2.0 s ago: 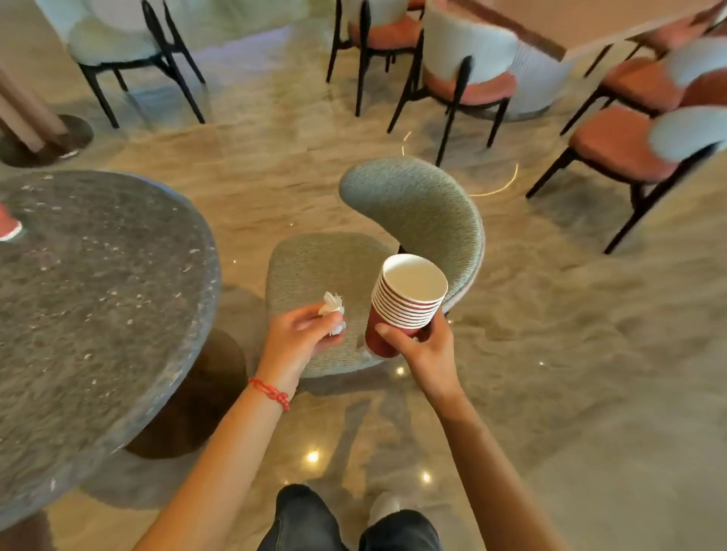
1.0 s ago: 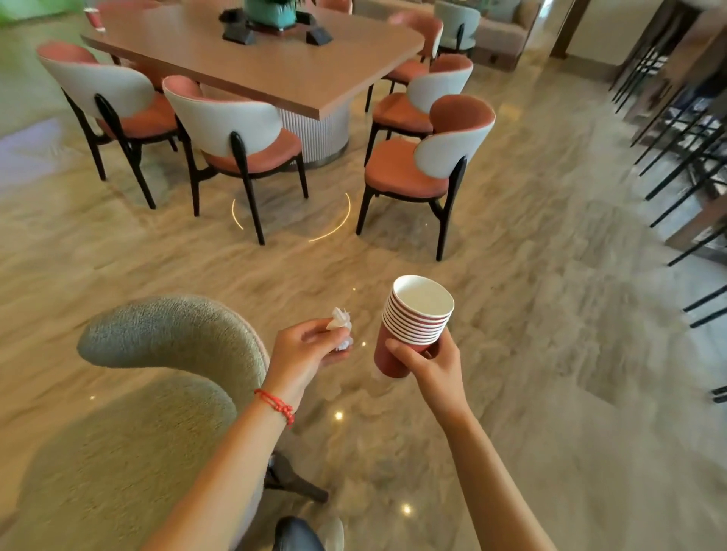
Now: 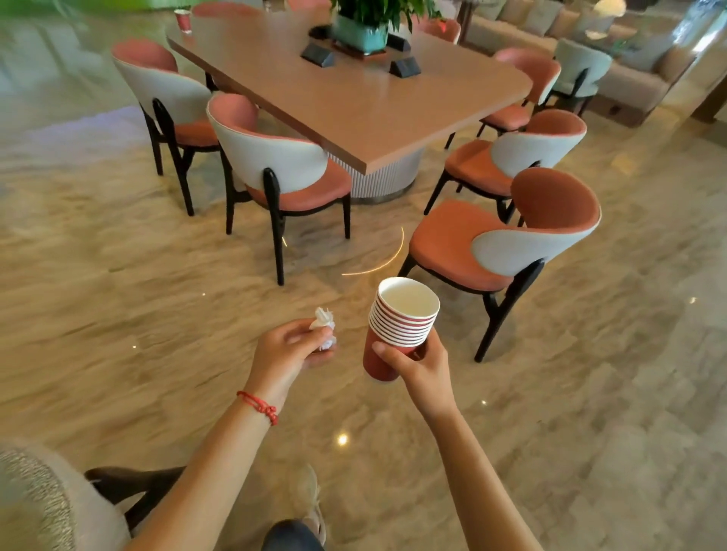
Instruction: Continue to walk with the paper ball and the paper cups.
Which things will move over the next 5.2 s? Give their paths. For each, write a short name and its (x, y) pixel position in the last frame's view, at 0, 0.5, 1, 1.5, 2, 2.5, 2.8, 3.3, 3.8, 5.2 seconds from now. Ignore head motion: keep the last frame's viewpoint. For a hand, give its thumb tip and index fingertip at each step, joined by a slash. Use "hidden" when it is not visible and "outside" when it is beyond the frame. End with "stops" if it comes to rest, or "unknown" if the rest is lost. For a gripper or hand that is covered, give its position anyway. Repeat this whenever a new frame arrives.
crumpled white paper ball: (324, 326) (229, 215) (145, 169) (78, 147) outside outside outside outside outside hidden
stack of red paper cups: (400, 327) (285, 206) (198, 153) (127, 125) (13, 98) outside outside outside outside hidden
left hand: (330, 328)/(331, 322) (235, 215)/(236, 213) (149, 168)/(150, 164) (83, 145)/(83, 145) outside outside outside outside outside unknown
right hand: (375, 346)/(393, 316) (269, 223)/(280, 202) (189, 168)/(191, 152) (122, 140)/(120, 121) (6, 110)/(4, 95) outside outside outside outside unknown

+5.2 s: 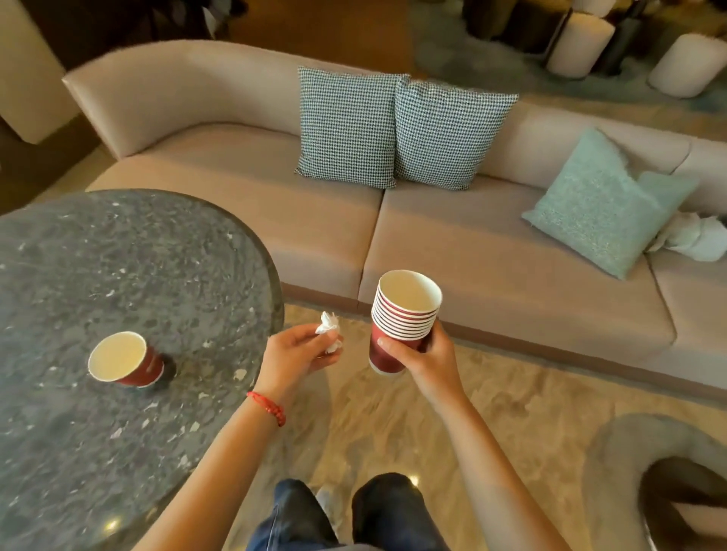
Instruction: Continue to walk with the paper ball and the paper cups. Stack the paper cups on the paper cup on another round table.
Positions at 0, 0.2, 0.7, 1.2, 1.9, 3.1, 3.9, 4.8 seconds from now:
crumpled white paper ball: (329, 329) (311, 299) (214, 327) (78, 410) (54, 432) (31, 518) outside outside
stack of red paper cups: (403, 319) (378, 274) (277, 260) (116, 303) (94, 332) (30, 413) outside outside
red paper cup: (127, 361) (127, 361) (127, 361) (127, 361) (127, 361) (84, 429) outside outside
left hand: (333, 331)/(338, 331) (316, 299)/(319, 299) (219, 324)/(222, 318) (86, 404)/(82, 398) (64, 427)/(60, 420) (39, 507)/(32, 506) outside outside
right hand: (379, 344)/(398, 310) (361, 297)/(371, 267) (275, 293)/(267, 260) (114, 337)/(112, 300) (108, 368)/(89, 328) (66, 441)/(23, 417) outside outside

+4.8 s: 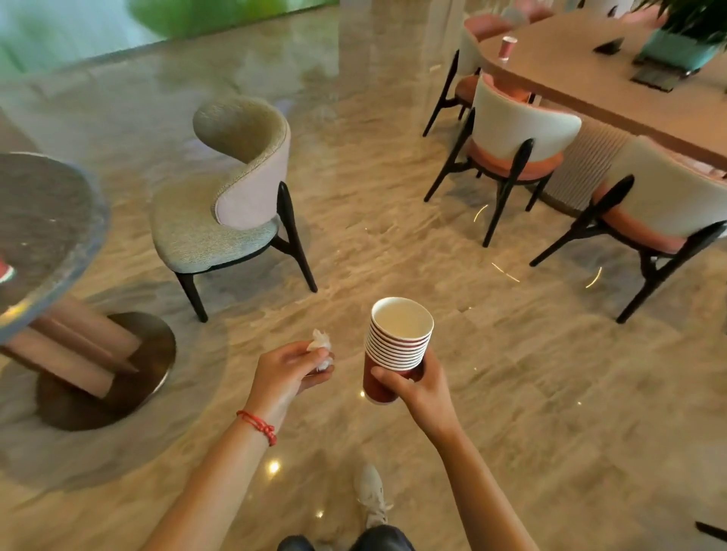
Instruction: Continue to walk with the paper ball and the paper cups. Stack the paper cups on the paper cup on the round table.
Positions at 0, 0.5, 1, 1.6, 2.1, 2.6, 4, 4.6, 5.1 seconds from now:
crumpled white paper ball: (320, 347) (274, 276) (188, 246) (59, 221) outside outside outside (107, 187) (268, 149)
stack of red paper cups: (396, 345) (338, 247) (245, 213) (118, 180) (19, 187) outside (8, 238) (165, 177) (309, 146)
red paper cup: (381, 386) (337, 282) (248, 244) (127, 208) (43, 213) outside hidden hidden hidden
red paper cup: (3, 270) (3, 270) (3, 270) (3, 270) (3, 270) (3, 270) (19, 267) (159, 206) (298, 173)
left hand: (327, 348)/(329, 346) (282, 275)/(280, 272) (194, 245)/(193, 240) (65, 220)/(65, 215) outside outside outside (114, 190)/(112, 185) (272, 151)/(273, 149)
right hand: (373, 372)/(388, 345) (325, 276)/(331, 246) (239, 239)/(238, 208) (115, 202)/(113, 179) (22, 205)/(14, 188) outside outside/(9, 236) (146, 197)/(162, 175) (290, 157)/(306, 151)

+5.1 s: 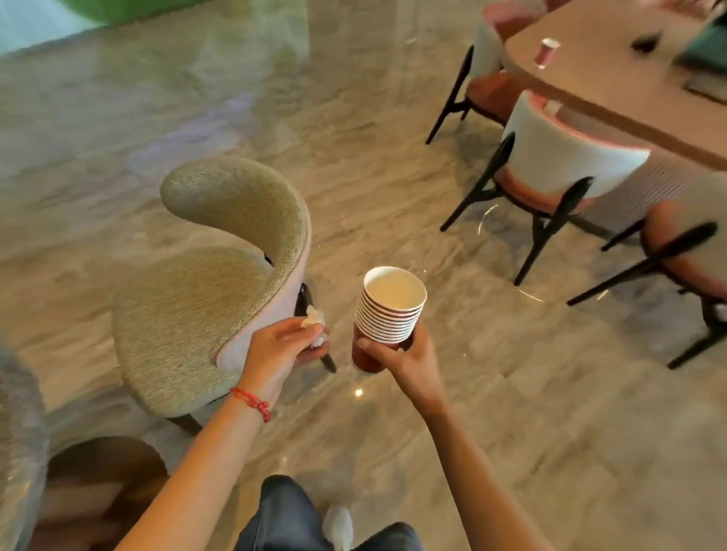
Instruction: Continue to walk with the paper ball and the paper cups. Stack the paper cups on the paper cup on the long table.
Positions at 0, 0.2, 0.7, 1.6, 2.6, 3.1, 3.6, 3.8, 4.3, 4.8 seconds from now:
crumpled white paper ball: (314, 324) (356, 297) (398, 182) (453, 92) (487, 45) (509, 42) (523, 39) (523, 44) (519, 50) (517, 54)
stack of red paper cups: (387, 315) (420, 293) (443, 187) (488, 91) (514, 48) (535, 49) (550, 46) (552, 45) (544, 63) (539, 69)
red paper cup: (368, 356) (400, 326) (425, 208) (475, 106) (501, 56) (520, 55) (535, 50) hidden hidden hidden
left hand: (321, 326)/(323, 324) (361, 298)/(363, 296) (401, 186)/(404, 182) (455, 94)/(458, 92) (489, 46)/(489, 47) (510, 42)/(510, 43) (524, 42)/(525, 39) (524, 45)/(525, 45) (520, 52)/(521, 51) (518, 55)/(519, 54)
right hand: (359, 345)/(379, 316) (394, 316)/(414, 292) (421, 200)/(441, 183) (473, 97)/(487, 91) (501, 51)/(515, 47) (521, 50)/(536, 50) (536, 46)/(551, 47) (538, 48)/(554, 45) (530, 63)/(546, 65) (525, 69)/(544, 67)

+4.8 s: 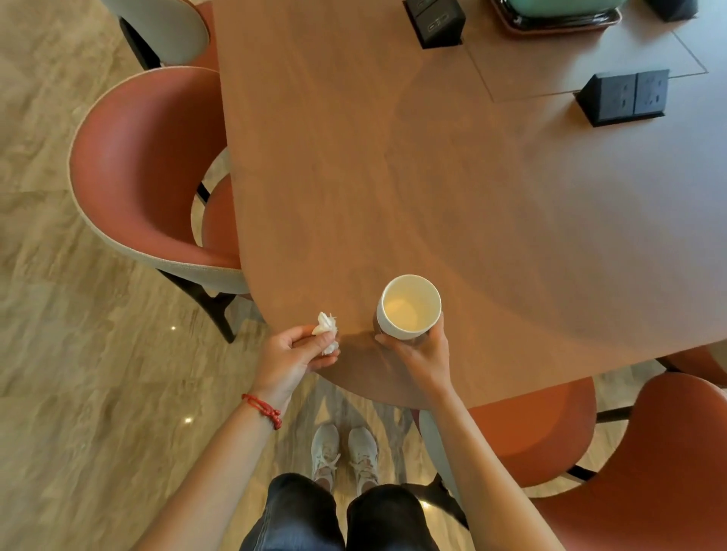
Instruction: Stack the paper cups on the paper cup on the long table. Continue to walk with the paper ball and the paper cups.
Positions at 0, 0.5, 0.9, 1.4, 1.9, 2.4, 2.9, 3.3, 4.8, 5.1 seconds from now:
crumpled white paper ball: (326, 331) (293, 345) (167, 405) outside outside outside hidden hidden hidden hidden
stack of red paper cups: (408, 309) (381, 302) (246, 333) outside outside outside hidden hidden hidden hidden
red paper cup: (381, 338) (365, 344) (249, 387) outside outside outside hidden hidden hidden hidden
left hand: (333, 333)/(334, 329) (301, 347)/(302, 342) (175, 402)/(176, 396) outside outside outside unknown
right hand: (376, 335)/(415, 294) (358, 340)/(381, 299) (235, 387)/(246, 322) outside outside outside unknown

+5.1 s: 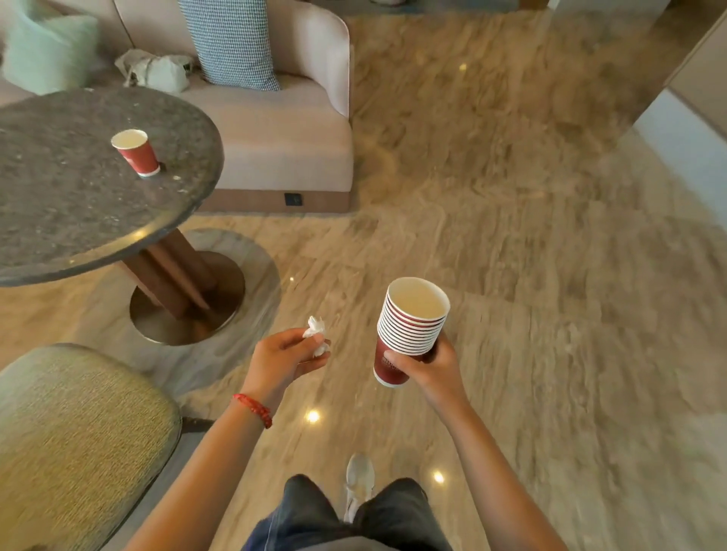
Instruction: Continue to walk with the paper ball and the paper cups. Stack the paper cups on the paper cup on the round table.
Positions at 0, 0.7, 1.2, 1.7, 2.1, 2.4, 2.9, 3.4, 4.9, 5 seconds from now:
crumpled white paper ball: (315, 334) (299, 161) (267, 114) (207, 114) (142, 132) (111, 147) (105, 160) (121, 172) (266, 352) (302, 388)
stack of red paper cups: (410, 327) (361, 146) (314, 89) (234, 74) (154, 91) (111, 98) (109, 126) (123, 144) (189, 314) (213, 359)
red paper cup: (391, 370) (352, 174) (313, 113) (248, 95) (175, 113) (133, 122) hidden hidden hidden hidden
red paper cup: (136, 152) (136, 152) (136, 152) (136, 152) (136, 152) (136, 152) (136, 152) hidden (230, 293) (254, 330)
left hand: (320, 335)/(324, 337) (302, 161)/(305, 162) (269, 114)/(272, 113) (209, 112)/(209, 112) (146, 133)/(144, 126) (114, 147)/(113, 142) (108, 158)/(107, 156) (123, 171)/(122, 167) (260, 349)/(258, 354) (295, 385)/(293, 391)
right hand: (385, 356)/(402, 322) (346, 158)/(358, 151) (308, 105)/(311, 94) (240, 84)/(231, 83) (164, 108)/(148, 94) (122, 118)/(107, 101) (124, 145)/(106, 124) (140, 163)/(117, 140) (231, 303)/(188, 326) (259, 342)/(214, 370)

